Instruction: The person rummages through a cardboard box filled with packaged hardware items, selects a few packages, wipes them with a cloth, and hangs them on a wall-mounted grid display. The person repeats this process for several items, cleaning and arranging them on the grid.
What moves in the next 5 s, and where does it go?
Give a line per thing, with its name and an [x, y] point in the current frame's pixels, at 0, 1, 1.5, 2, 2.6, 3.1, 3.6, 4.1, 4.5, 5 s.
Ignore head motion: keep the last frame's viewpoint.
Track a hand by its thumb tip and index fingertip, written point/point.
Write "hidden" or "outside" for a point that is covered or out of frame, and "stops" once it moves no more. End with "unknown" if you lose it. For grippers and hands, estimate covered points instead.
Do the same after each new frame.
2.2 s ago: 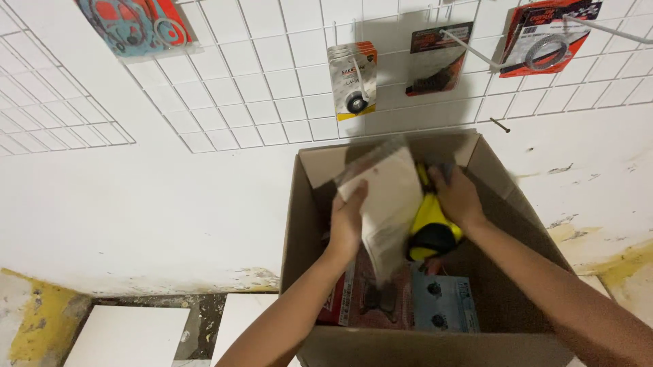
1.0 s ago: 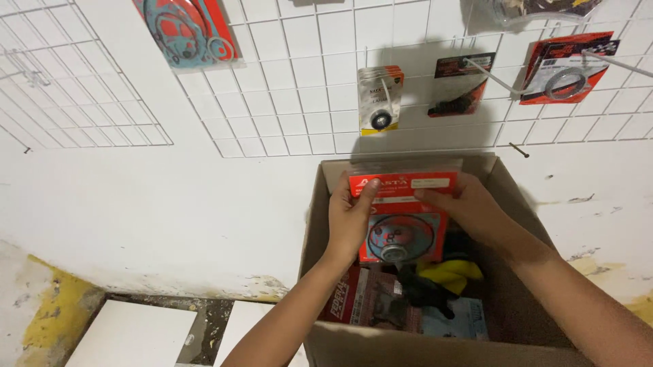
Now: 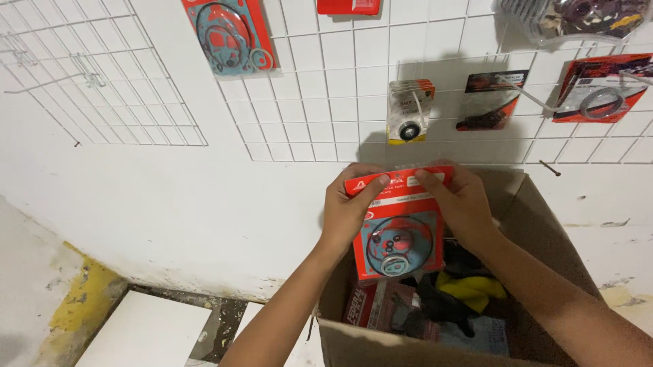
red ASTA gasket pack: [397, 224] [273, 146] [202, 37] [170, 20] [178, 21] [170, 19] [182, 21] [176, 27] [185, 31] [191, 36]
left hand: [392, 182]/[383, 171] [247, 102]/[239, 102] outside outside outside outside outside outside outside outside
right hand: [421, 173]/[421, 179] [294, 101]/[292, 90] [239, 7]/outside outside outside outside outside outside outside outside

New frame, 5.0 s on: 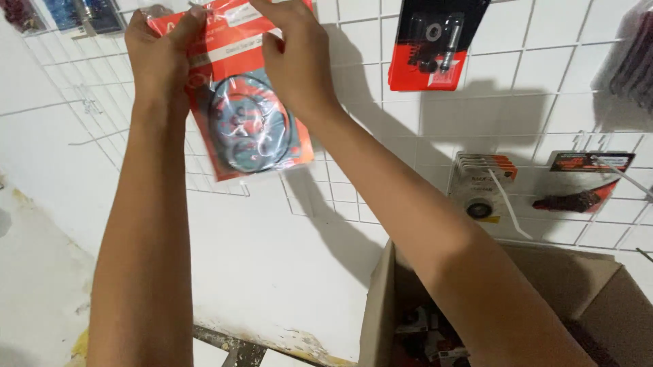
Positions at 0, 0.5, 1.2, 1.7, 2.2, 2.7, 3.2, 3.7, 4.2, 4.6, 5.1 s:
red ASTA gasket pack: [241, 87] [238, 52] [270, 74] [287, 117] stops
yellow and grey cloth: outside outside outside outside outside outside [567, 366] [562, 362] [554, 360] [549, 356] [546, 352]
left hand: [195, 16]/[174, 20] [203, 41]/[182, 33] [264, 98]/[233, 72] [477, 345]/[483, 311] [454, 350]/[459, 333] outside/[486, 361] outside/[490, 347] outside/[473, 348] outside outside [473, 362]/[478, 349]
right hand: [271, 44]/[252, 1] [290, 109]/[270, 54] [438, 307]/[427, 281] outside [553, 363]/[536, 320] [543, 353]/[524, 318] [551, 335]/[545, 310] [558, 335]/[552, 299] [548, 341]/[540, 309] [542, 339]/[534, 308] [542, 334]/[535, 309]

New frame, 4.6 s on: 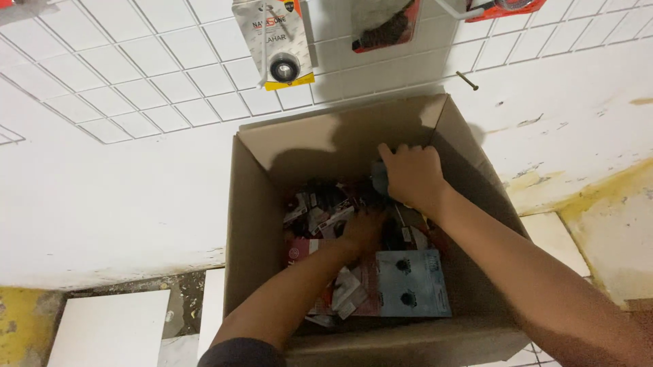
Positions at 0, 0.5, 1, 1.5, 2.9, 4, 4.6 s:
yellow and grey cloth: [388, 181] [385, 179] [412, 175] [396, 174] [385, 178] [382, 188] [370, 194]
red Federal brake pad pack: [332, 275] [332, 275] [332, 275] [332, 275] [332, 275] [332, 275] [316, 229]
yellow VSUPER pack: hidden hidden [347, 186] [397, 223] stops
left hand: [377, 237]/[383, 218] [365, 217]/[366, 205] [345, 151]/[331, 149] [354, 193]/[353, 195] [341, 237]/[342, 223] [359, 251]/[360, 240] [332, 199]/[336, 188]
right hand: [397, 173]/[389, 150] [396, 169]/[389, 150] [418, 151]/[411, 134] [400, 157]/[397, 138] [398, 171]/[389, 154] [397, 175]/[388, 161] [391, 188]/[384, 179]

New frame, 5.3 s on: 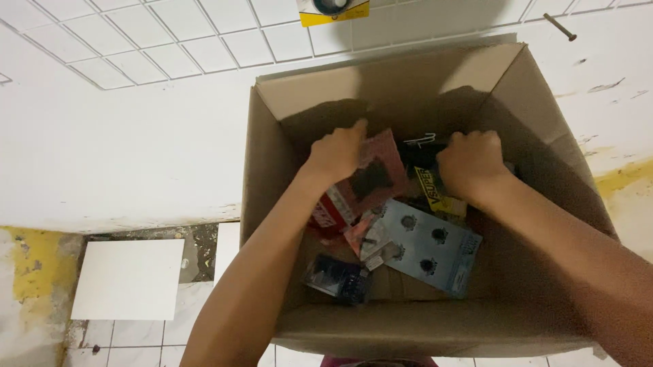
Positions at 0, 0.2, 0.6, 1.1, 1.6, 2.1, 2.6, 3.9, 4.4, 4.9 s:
yellow and grey cloth: [445, 171] [447, 173] [458, 180] hidden hidden hidden hidden hidden [442, 130] [466, 82]
dark blue bulb blister pack: [338, 278] [338, 278] [338, 278] [338, 278] [338, 278] [338, 278] [338, 278] [391, 201] [396, 132] [413, 122]
red Federal brake pad pack: [357, 183] [357, 173] [389, 169] [441, 195] stops
left hand: [359, 147]/[360, 129] [345, 136]/[342, 111] [357, 137]/[351, 142] [334, 172]/[334, 153] [384, 171]/[374, 163] [328, 201]/[325, 197] [353, 249]/[359, 244] [375, 179]/[396, 174] [363, 102]/[382, 76] [396, 89]/[368, 58]
right hand: [460, 166]/[463, 169] [468, 166]/[469, 168] [479, 162]/[480, 171] [451, 157]/[458, 157] [458, 161]/[468, 177] [450, 171]/[459, 186] [439, 184]/[450, 190] [455, 166]/[461, 160] [451, 100]/[432, 76] [485, 29]/[485, 19]

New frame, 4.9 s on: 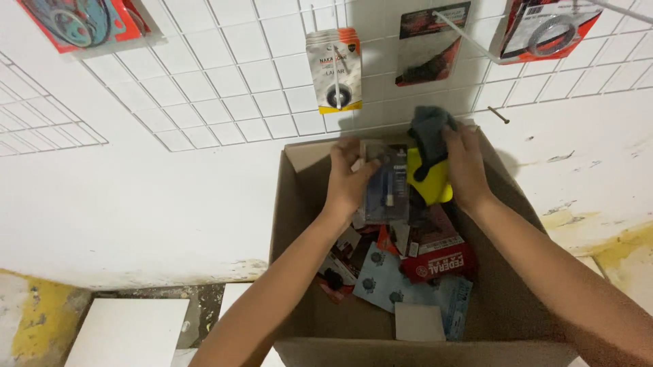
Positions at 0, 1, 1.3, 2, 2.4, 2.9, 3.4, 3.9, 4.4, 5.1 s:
yellow and grey cloth: [431, 158] [415, 187] [433, 209] [441, 180] [434, 196] [472, 178] [473, 187] [452, 188] [439, 189] [432, 202]
dark blue bulb blister pack: [384, 183] [388, 202] [394, 214] [393, 192] [395, 194] [376, 183] [371, 179] [365, 178] stops
left hand: [379, 162]/[360, 140] [403, 199]/[389, 172] [404, 207]/[395, 185] [390, 190]/[384, 169] [392, 193]/[388, 173] [374, 181]/[366, 159] [366, 176]/[357, 150] [354, 167]/[351, 160] [357, 169]/[352, 159] [336, 176]/[339, 178]
right hand: [437, 125]/[440, 117] [408, 167]/[414, 142] [398, 169]/[413, 160] [441, 136]/[447, 122] [426, 144]/[431, 129] [409, 185]/[398, 170] [410, 176]/[412, 159] [391, 214]/[385, 192] [390, 217]/[380, 200] [379, 239]/[373, 220]

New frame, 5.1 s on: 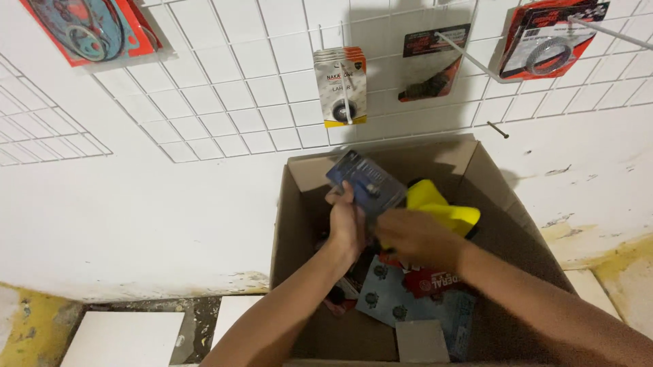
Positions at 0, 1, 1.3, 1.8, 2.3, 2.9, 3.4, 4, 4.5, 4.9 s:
yellow and grey cloth: [437, 210] [434, 213] [438, 221] [435, 223] [446, 201] [459, 194] [465, 191] [458, 200] [450, 199] [434, 208]
dark blue bulb blister pack: [367, 186] [374, 180] [382, 177] [375, 180] [392, 192] [402, 205] [404, 209] [389, 202] [393, 207] [379, 200]
left hand: [343, 184]/[346, 186] [364, 168]/[336, 169] [371, 174]/[361, 163] [366, 180]/[359, 169] [378, 204]/[378, 182] [392, 206]/[390, 190] [391, 201]/[397, 194] [380, 196]/[383, 186] [359, 159]/[379, 180] [365, 183]/[370, 184]
right hand: [385, 245]/[379, 227] [387, 235]/[380, 215] [388, 212]/[393, 193] [384, 218]/[382, 198] [404, 206]/[386, 189] [416, 187]/[396, 173] [423, 181]/[402, 171] [409, 190]/[391, 187] [397, 194]/[385, 193] [374, 229]/[366, 234]

